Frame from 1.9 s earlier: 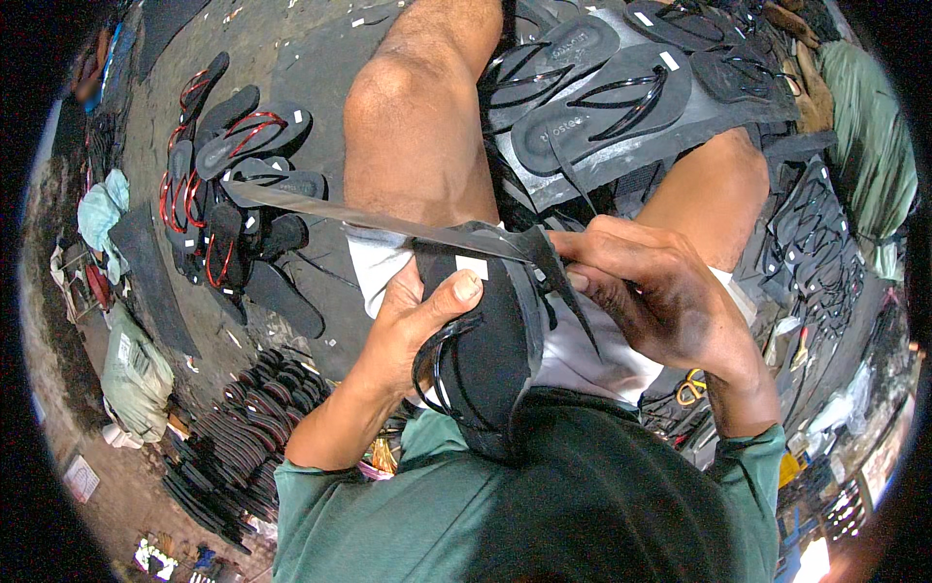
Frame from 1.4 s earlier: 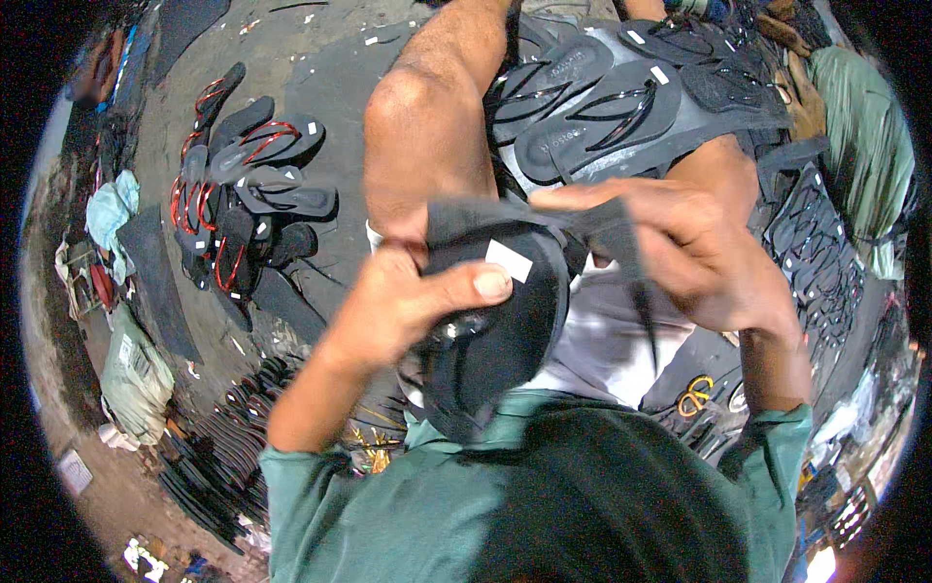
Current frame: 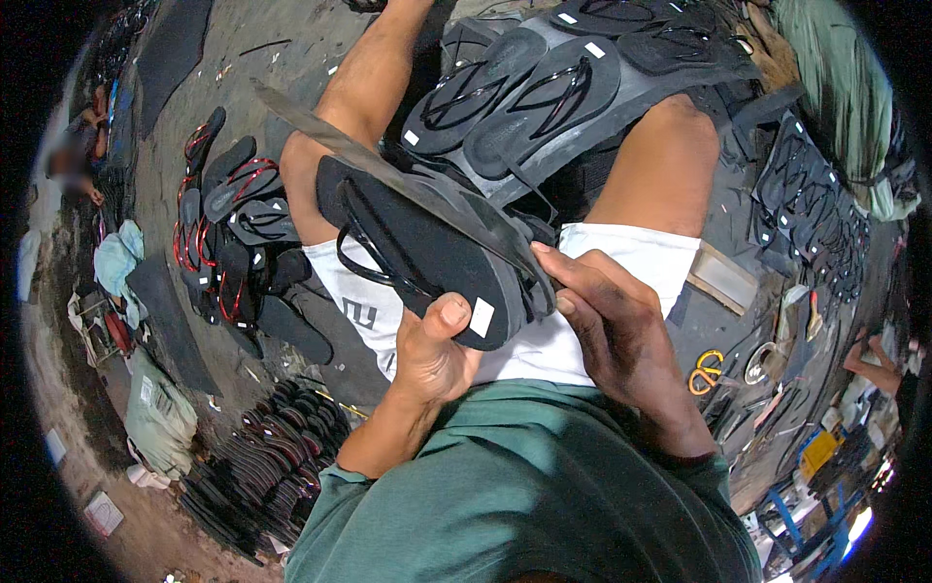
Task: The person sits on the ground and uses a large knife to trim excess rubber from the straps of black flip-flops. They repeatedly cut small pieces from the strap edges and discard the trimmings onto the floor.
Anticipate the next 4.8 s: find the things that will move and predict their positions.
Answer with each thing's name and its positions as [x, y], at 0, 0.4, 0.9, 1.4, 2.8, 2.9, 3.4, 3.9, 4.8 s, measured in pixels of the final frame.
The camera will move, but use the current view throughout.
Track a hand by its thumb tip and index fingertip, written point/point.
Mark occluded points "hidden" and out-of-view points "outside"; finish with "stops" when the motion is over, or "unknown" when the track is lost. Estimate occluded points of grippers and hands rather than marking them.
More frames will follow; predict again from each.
large knife: [444, 208] [415, 228] [516, 160] [639, 165] [563, 144] [584, 140] [544, 231] [529, 108] [475, 278]
black flip-flop: [425, 251] [421, 273] [188, 276] [213, 215] stops
black flip-flop: hidden hidden hidden [446, 198] [390, 232] [378, 227] [361, 161] [432, 145] [395, 245]
small rectangular rubber offcut: hidden hidden hidden hidden hidden hidden [503, 79] [583, 120] [633, 263]
left hand: [458, 307]/[482, 246] [457, 343]/[479, 273] [262, 295]/[300, 241] [438, 193]/[403, 172] [426, 258]/[450, 224] [413, 258]/[441, 221] [351, 146]/[395, 108] [435, 149]/[465, 119] [366, 278]/[410, 250]
right hand: [552, 300]/[538, 248] [528, 302]/[499, 247] [561, 259]/[535, 218] [627, 224]/[605, 227] [499, 260]/[518, 246] [505, 281]/[519, 244] [592, 336]/[596, 296] [596, 253]/[603, 207] [571, 357]/[569, 319]

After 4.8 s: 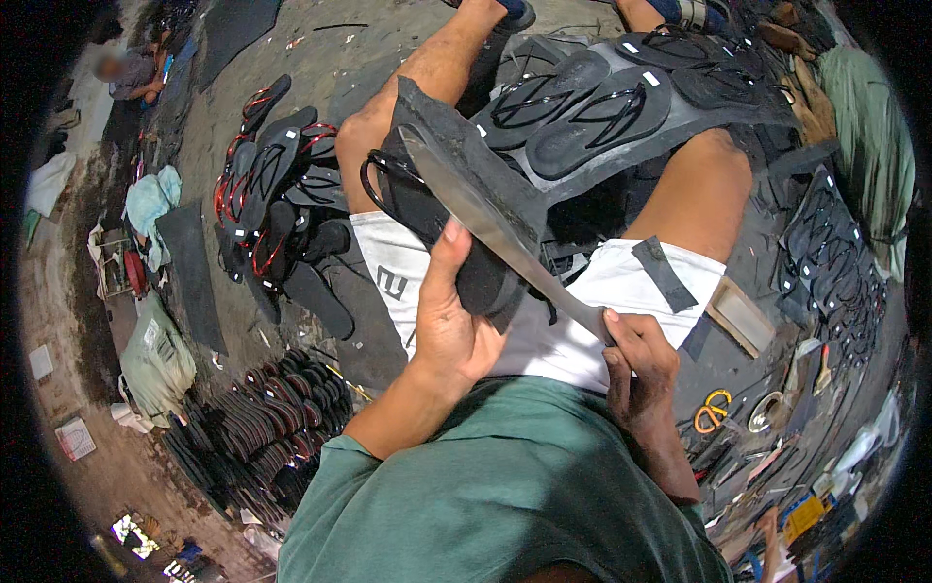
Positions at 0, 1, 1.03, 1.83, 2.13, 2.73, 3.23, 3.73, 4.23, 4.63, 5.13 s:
large knife: [524, 262] [445, 178] [440, 176] [542, 118] [445, 167] [492, 299] [476, 247] [456, 228] [496, 140] [531, 166] [498, 236]
black flip-flop: [454, 219] [465, 268] [462, 269] [457, 274] [450, 292] [467, 325] [494, 324] [503, 327] [510, 326] [352, 190] [435, 216]
long rubber strip: [481, 153] [513, 214] [515, 212] [636, 217] stops
left hand: [433, 231]/[477, 217] [478, 326]/[512, 282] [478, 330]/[511, 285] [520, 397]/[499, 320] [398, 228]/[432, 210] [414, 236]/[459, 234] [470, 248]/[490, 236] [493, 259]/[511, 241] [511, 273]/[533, 262] [368, 231]/[390, 200] [444, 257]/[466, 234]
right hand: [600, 353]/[605, 312] [529, 257]/[503, 198] [522, 248]/[498, 189] [521, 168]/[517, 183] [471, 289]/[489, 261] [573, 352]/[566, 309] [576, 319]/[564, 272] [574, 278]/[562, 258] [569, 168]/[540, 186] [610, 287]/[595, 240] [574, 320]/[567, 271]

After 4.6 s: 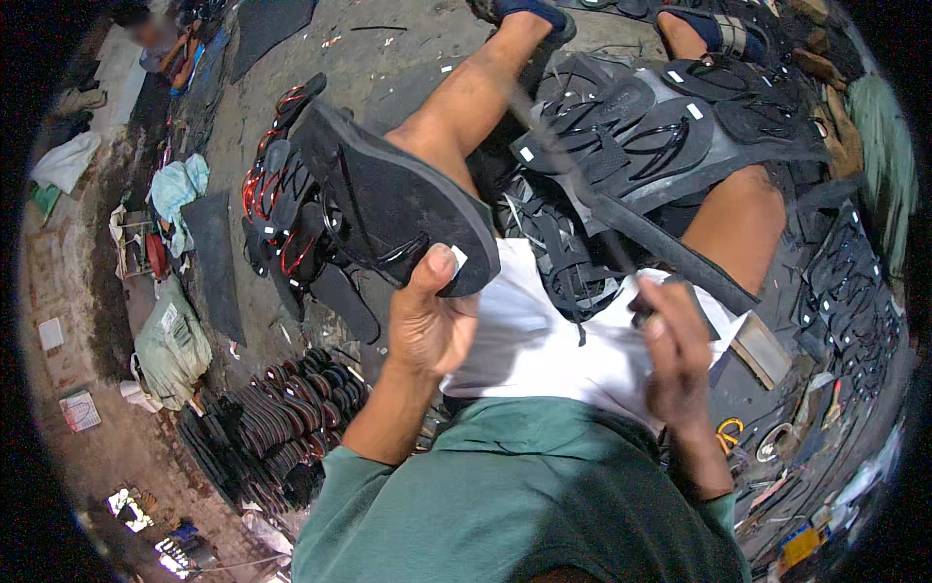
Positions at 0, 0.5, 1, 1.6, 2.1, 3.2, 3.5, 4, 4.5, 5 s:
large knife: [582, 197] [542, 262] [526, 304] [504, 234] [487, 235] [501, 252] [495, 294] [492, 280] [507, 270] [502, 248]
black flip-flop: [396, 201] [477, 234] [485, 249] [502, 268] [502, 273] [498, 321] [499, 347] [514, 349] [522, 360] [540, 349]
left hand: [416, 250]/[439, 219] [491, 282]/[513, 259] [491, 309]/[524, 283] [523, 342]/[548, 308] [519, 362]/[551, 318] [470, 271]/[486, 237] [439, 245]/[487, 253] [463, 250]/[504, 257] [501, 280]/[524, 258] [550, 277]/[559, 256]
right hand: [648, 324]/[638, 276] [607, 349]/[607, 303] [605, 375]/[602, 334] [570, 309]/[561, 264] [565, 298]/[556, 255] [514, 296]/[538, 275] [579, 356]/[574, 311] [563, 341]/[564, 297] [597, 339]/[592, 296] [628, 298]/[600, 264]

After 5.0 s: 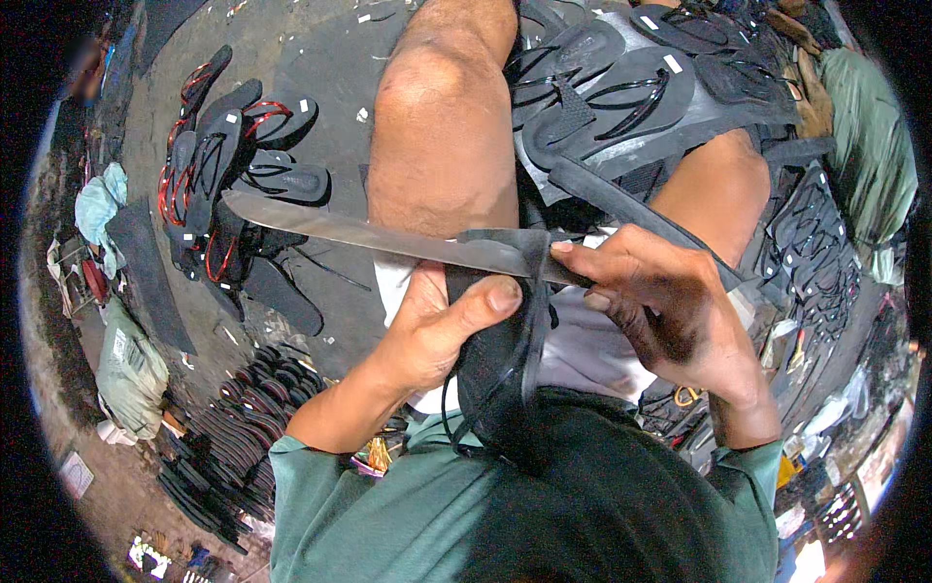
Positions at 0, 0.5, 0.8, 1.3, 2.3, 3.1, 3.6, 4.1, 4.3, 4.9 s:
large knife: [444, 251] [456, 258] [558, 69] [579, 211] [498, 245] [609, 222] [782, 223] [562, 138] [592, 148] [554, 159]
black flip-flop: [502, 350] [509, 346] [476, 184] [456, 153] [434, 208] [215, 160] stops
rubber sheet of flip-flops: [667, 87] [667, 87] [667, 87] [667, 87] [667, 87] [667, 87] [642, 116] [563, 170] [554, 142] [571, 126]
black flip-flop: [613, 108] [613, 108] [613, 108] [613, 108] [613, 108] [613, 108] [551, 142] [418, 282] [416, 242] [436, 242]
black flip-flop: [561, 69] [561, 69] [561, 69] [561, 69] [561, 69] [561, 69] [411, 73] [334, 267] [324, 255] [328, 256]
left hand: [512, 289]/[516, 249] [531, 298]/[541, 264] [449, 425]/[486, 328] [524, 191]/[565, 158] [472, 289]/[504, 257] [489, 168]/[504, 168] [398, 191]/[425, 145] [465, 363]/[398, 304] [501, 289]/[505, 253] [524, 296]/[527, 280]
right hand: [606, 298]/[572, 263] [602, 261]/[542, 203] [668, 249]/[646, 175] [624, 326]/[653, 297] [588, 342]/[585, 292] [656, 280]/[666, 236] [743, 241]/[740, 205] [533, 259]/[537, 245] [558, 281]/[559, 241] [548, 261]/[552, 235]

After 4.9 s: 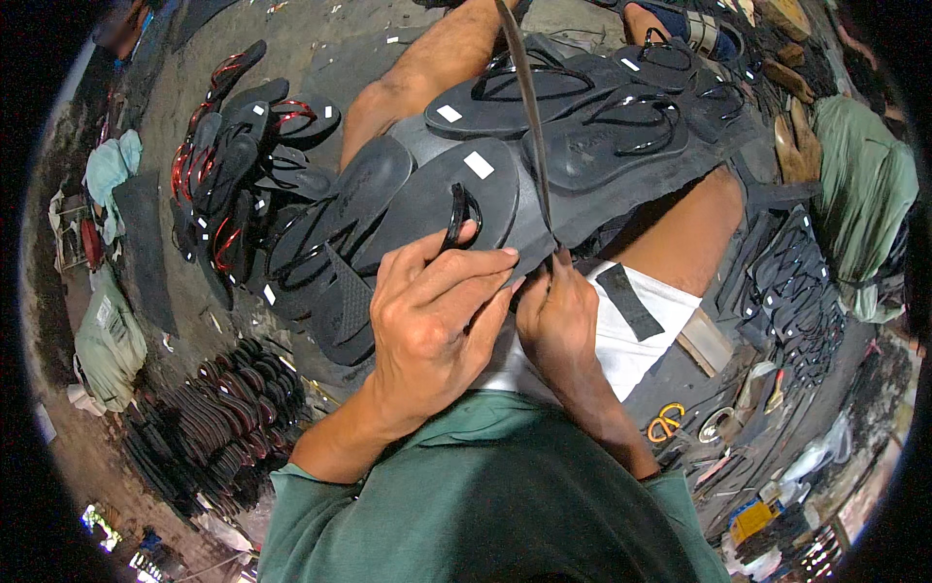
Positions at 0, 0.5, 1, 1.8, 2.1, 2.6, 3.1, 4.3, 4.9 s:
large knife: [542, 182] [527, 173] [513, 155] [463, 131] [429, 117] [485, 40] [646, 48] [476, 265] [473, 222]
rubber sheet of flip-flops: [553, 146] [553, 141] [558, 140] [588, 136] [610, 128] [655, 77] stops
black flip-flop: [430, 233] [432, 236] [434, 242] [444, 255] [445, 248] [489, 273] [546, 235] [418, 328] [443, 307]
black flip-flop: [338, 226] [337, 216] [338, 213] [340, 231] [343, 219] [384, 239] [415, 217] [458, 203] [487, 208]
left hand: [502, 291]/[505, 274] [501, 306]/[501, 284] [504, 324]/[499, 303] [509, 349]/[501, 322] [506, 351]/[493, 328] [523, 370]/[526, 360] [358, 243]/[372, 183] [390, 291]/[441, 286] [443, 297]/[465, 290]
right hand: [528, 274]/[534, 251] [516, 272]/[513, 221] [536, 223]/[527, 188] [538, 168]/[532, 145] [475, 162]/[484, 134] [475, 75]/[478, 88] [631, 151]/[579, 88] [527, 367]/[520, 332] [515, 338]/[510, 316]

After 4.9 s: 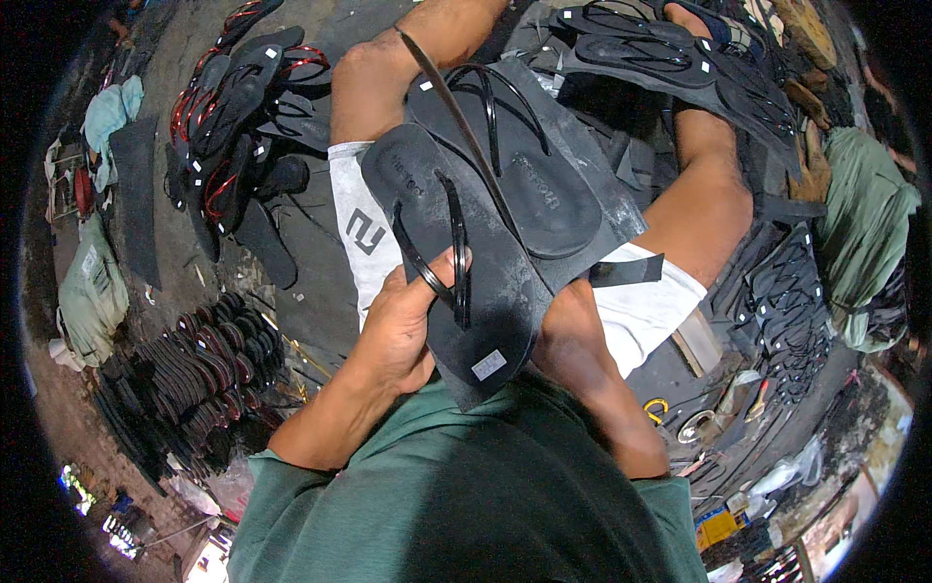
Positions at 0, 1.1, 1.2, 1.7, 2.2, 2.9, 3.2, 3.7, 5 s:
large knife: [488, 182] [402, 124] [409, 101] [452, 111] [511, 287] [452, 301] [439, 207] [507, 160] [466, 206]
black flip-flop: [451, 262] [453, 290] [439, 291] [455, 271] [409, 275] [437, 305] [437, 295] [458, 274] [483, 282]
black flip-flop: [513, 163] [524, 183] [578, 175] stops
left hand: [453, 252]/[474, 249] [472, 318]/[485, 307] [468, 346]/[472, 315] [388, 204]/[439, 191] [404, 267]/[398, 208] [430, 305]/[418, 250] [439, 299]/[428, 233] [430, 291]/[443, 200] [507, 263]/[519, 234]
right hand: [517, 309]/[515, 285] [440, 179]/[452, 179] [428, 147]/[436, 159] [478, 261]/[484, 240] [543, 350]/[521, 306] [527, 372]/[532, 324] [500, 285]/[509, 232] [499, 342]/[511, 249] [584, 256]/[565, 220]

